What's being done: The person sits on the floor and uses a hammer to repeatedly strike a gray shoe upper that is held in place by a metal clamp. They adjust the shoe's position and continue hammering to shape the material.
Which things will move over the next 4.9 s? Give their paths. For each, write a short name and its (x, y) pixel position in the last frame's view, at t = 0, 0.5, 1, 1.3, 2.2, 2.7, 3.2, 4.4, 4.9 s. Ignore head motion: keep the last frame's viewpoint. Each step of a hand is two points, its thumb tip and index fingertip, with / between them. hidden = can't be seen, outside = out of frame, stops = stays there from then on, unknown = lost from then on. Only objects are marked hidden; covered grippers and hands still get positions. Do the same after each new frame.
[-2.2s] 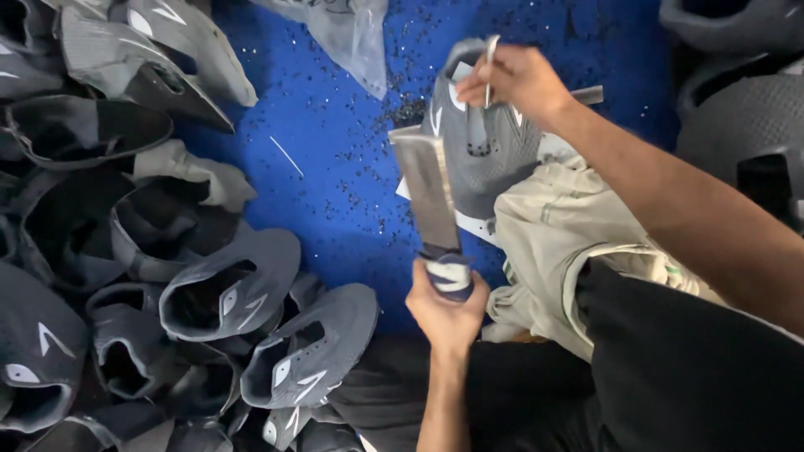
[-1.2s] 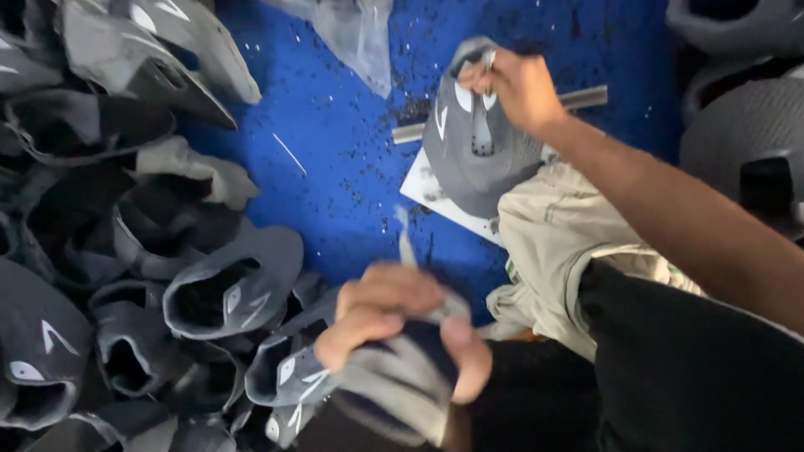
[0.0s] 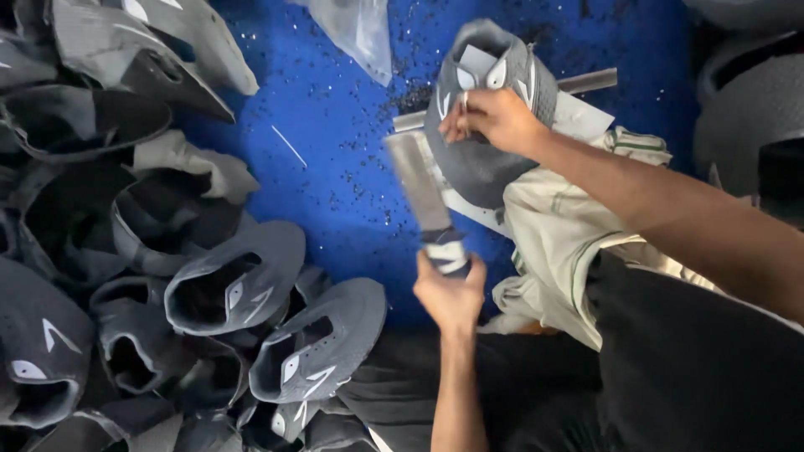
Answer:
flat metal bar hammer with wrapped handle: (427, 207) (450, 189) (457, 176) (312, 388) (454, 203) (452, 321) stops
thin metal hole punch: (465, 113) (466, 97) (468, 80) (468, 70) (489, 45) hidden hidden hidden hidden
gray shoe upper with white markings: (490, 119) (490, 119) (490, 119) (490, 119) (490, 119) (495, 116) outside hidden hidden
gray shoe upper with white markings: hidden hidden hidden hidden hidden hidden (572, 6) (471, 105) (475, 109)
left hand: (476, 251)/(448, 250) (476, 240)/(451, 236) (475, 230)/(451, 230) (463, 264)/(421, 269) (483, 257)/(453, 242) (467, 122)/(435, 125) (339, 225)/(331, 179) (448, 175)/(468, 141) (483, 223)/(490, 184)
right hand: (466, 116)/(456, 123) (466, 120)/(456, 116) (471, 113)/(459, 107) (460, 71)/(453, 77) (483, 45)/(475, 47) outside (585, 102)/(561, 89) (546, 141)/(494, 106) (530, 118)/(512, 105)

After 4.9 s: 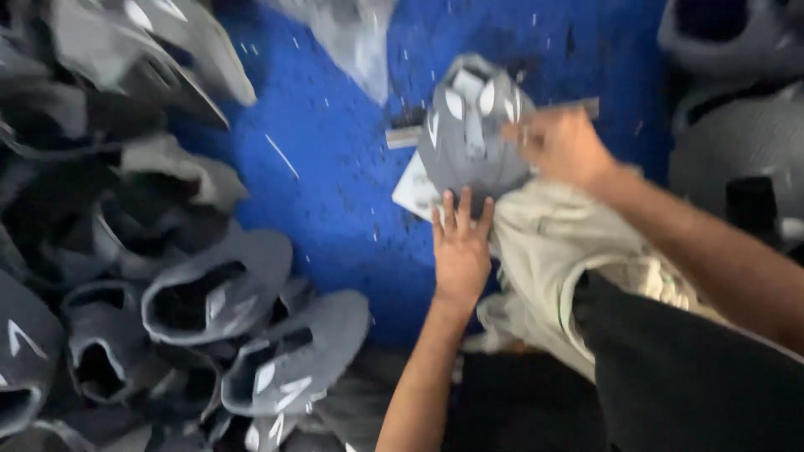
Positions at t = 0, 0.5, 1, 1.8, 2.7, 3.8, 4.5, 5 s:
flat metal bar hammer with wrapped handle: (455, 370) (457, 303) (472, 210) (455, 192) (479, 176) (326, 401) (353, 398) (311, 278)
thin metal hole punch: hidden (485, 120) (488, 155) (498, 88) hidden (455, 124) (454, 109) (454, 97)
left hand: (477, 243)/(485, 206) (480, 347)/(439, 312) (486, 252)/(458, 238) (487, 256)/(461, 250) (487, 236)/(451, 214) (446, 347)/(388, 328) (438, 312)/(380, 316) (449, 272)/(417, 277)
right hand: (525, 145)/(508, 131) (480, 130)/(476, 132) (495, 155)/(472, 150) (486, 94)/(480, 104) (482, 122)/(467, 113) (448, 131)/(441, 131) (448, 111)/(444, 115) (447, 98)/(442, 104)

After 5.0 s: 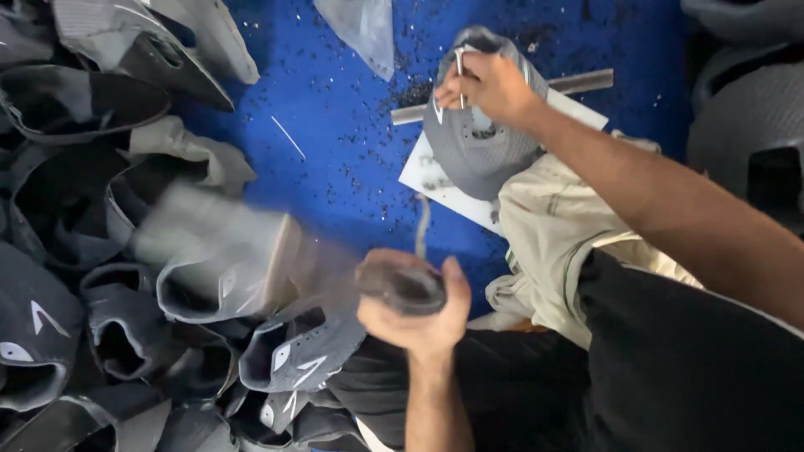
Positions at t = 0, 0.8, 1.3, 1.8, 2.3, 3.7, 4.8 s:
flat metal bar hammer with wrapped handle: (314, 270) (439, 170) (438, 153) (474, 314) (474, 314) (474, 314) (462, 201)
thin metal hole punch: (461, 78) hidden hidden (591, 28) outside (527, 72) (494, 110)
gray shoe upper with white markings: (484, 118) (484, 118) (484, 118) (484, 118) (67, 46) hidden hidden
gray shoe upper with white markings: hidden hidden hidden hidden outside (474, 116) (481, 120)
left hand: (455, 261)/(422, 265) (467, 220)/(438, 217) (462, 194)/(432, 188) (432, 204)/(404, 192) (319, 169)/(286, 144) (484, 231)/(490, 201) (485, 250)/(461, 244)
right hand: (454, 79)/(448, 86) (459, 103)/(444, 91) (459, 92)/(444, 79) (569, 25)/(559, 17) outside (517, 101)/(512, 81) (497, 127)/(480, 117)

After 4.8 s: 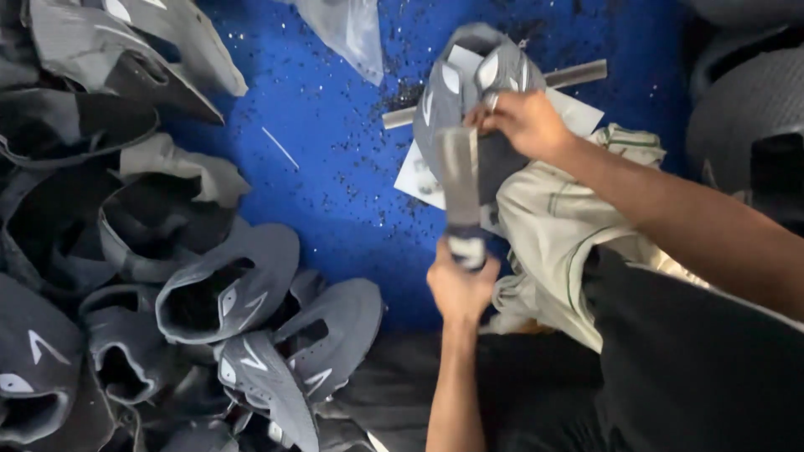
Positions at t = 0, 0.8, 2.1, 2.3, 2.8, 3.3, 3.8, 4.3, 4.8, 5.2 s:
flat metal bar hammer with wrapped handle: (461, 203) (447, 197) (446, 175) (275, 295) (433, 210) (366, 400) (337, 394) (298, 426) (262, 414) (372, 182)
thin metal hole punch: (489, 108) (488, 88) (495, 46) (491, 38) (510, 11) (444, 113) (443, 95) (446, 68) (446, 61) (447, 40)
left hand: (487, 252)/(462, 247) (485, 243)/(460, 239) (489, 224)/(464, 220) (454, 263)/(400, 260) (474, 252)/(449, 240) (441, 297)/(401, 291) (437, 267)/(396, 271) (432, 271)/(377, 278) (432, 277)/(376, 283) (448, 234)/(418, 231)
right hand: (493, 125)/(474, 115) (481, 94)/(473, 98) (478, 60)/(468, 59) (483, 27)/(479, 39) outside/(501, 2) (444, 114)/(438, 117) (435, 95)/(432, 102) (441, 72)/(432, 80) (440, 64)/(433, 74) (439, 43)/(434, 55)

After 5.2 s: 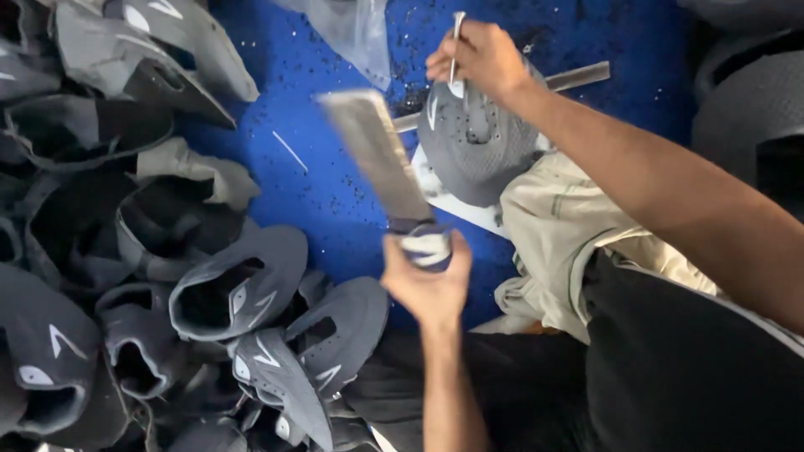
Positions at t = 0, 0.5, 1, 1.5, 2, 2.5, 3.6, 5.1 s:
flat metal bar hammer with wrapped handle: (389, 182) (442, 216) (533, 314) (533, 314) (533, 314) (533, 314) (471, 278) (471, 184)
thin metal hole punch: (455, 48) (467, 57) (690, 6) (572, 145) hidden hidden (501, 100) (493, 101)
gray shoe upper with white markings: (480, 126) (480, 126) (494, 114) hidden hidden hidden hidden hidden
gray shoe upper with white markings: hidden hidden outside (438, 181) (519, 204) (460, 97) (491, 122) (491, 122)
left hand: (457, 234)/(428, 232) (472, 258)/(450, 252) (449, 106)/(427, 95) (402, 213)/(416, 180) (506, 198)/(503, 170) (421, 109)/(405, 105) (496, 303)/(450, 263) (504, 236)/(475, 227)
right hand: (447, 50)/(443, 62) (464, 58)/(454, 61) (672, 8)/outside (575, 162)/(554, 143) (549, 194)/(521, 164) (496, 93)/(507, 56) (494, 105)/(492, 108) (497, 117)/(486, 117)

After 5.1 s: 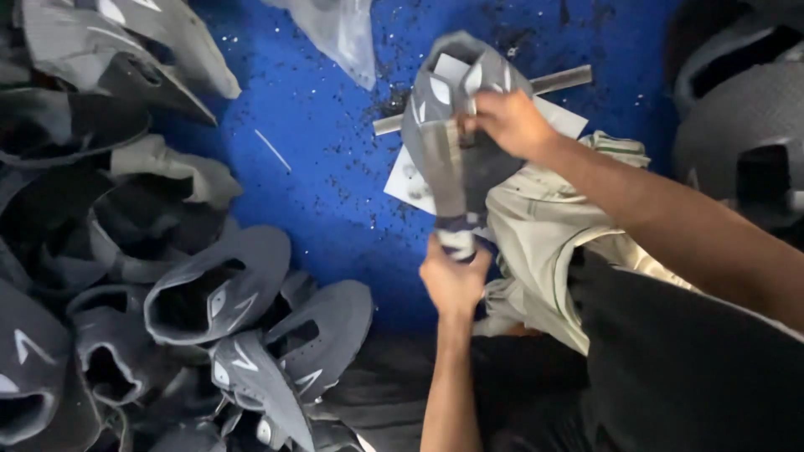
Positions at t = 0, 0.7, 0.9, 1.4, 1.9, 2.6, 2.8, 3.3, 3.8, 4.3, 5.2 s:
flat metal bar hammer with wrapped handle: (448, 195) (378, 205) (402, 361) (391, 378) (382, 243) (360, 251) (385, 394) (377, 391) (336, 379) (296, 407) (462, 321)
thin metal hole punch: (472, 113) (469, 78) (466, 95) (462, 72) (437, 123) (444, 114) (441, 123) (439, 107) (441, 81) (438, 70) (537, 55)
gray shoe upper with white markings: (467, 123) (467, 123) (467, 123) (467, 123) (467, 123) (467, 123) (467, 123) (467, 123) (467, 123) (467, 123) (463, 99)
left hand: (481, 246)/(453, 237) (463, 256)/(427, 252) (469, 263)/(439, 257) (462, 255)/(428, 254) (449, 277)/(424, 276) (445, 282)/(411, 285) (442, 296)/(405, 297) (442, 287)/(400, 286) (436, 268)/(385, 275) (422, 285)/(386, 293) (433, 91)/(408, 79)
right hand: (476, 129)/(465, 128) (461, 66)/(455, 73) (466, 96)/(457, 102) (457, 72)/(453, 74) (434, 128)/(426, 126) (438, 113)/(432, 118) (439, 129)/(433, 131) (435, 115)/(427, 116) (435, 91)/(430, 94) (431, 74)/(428, 78) (527, 67)/(521, 54)

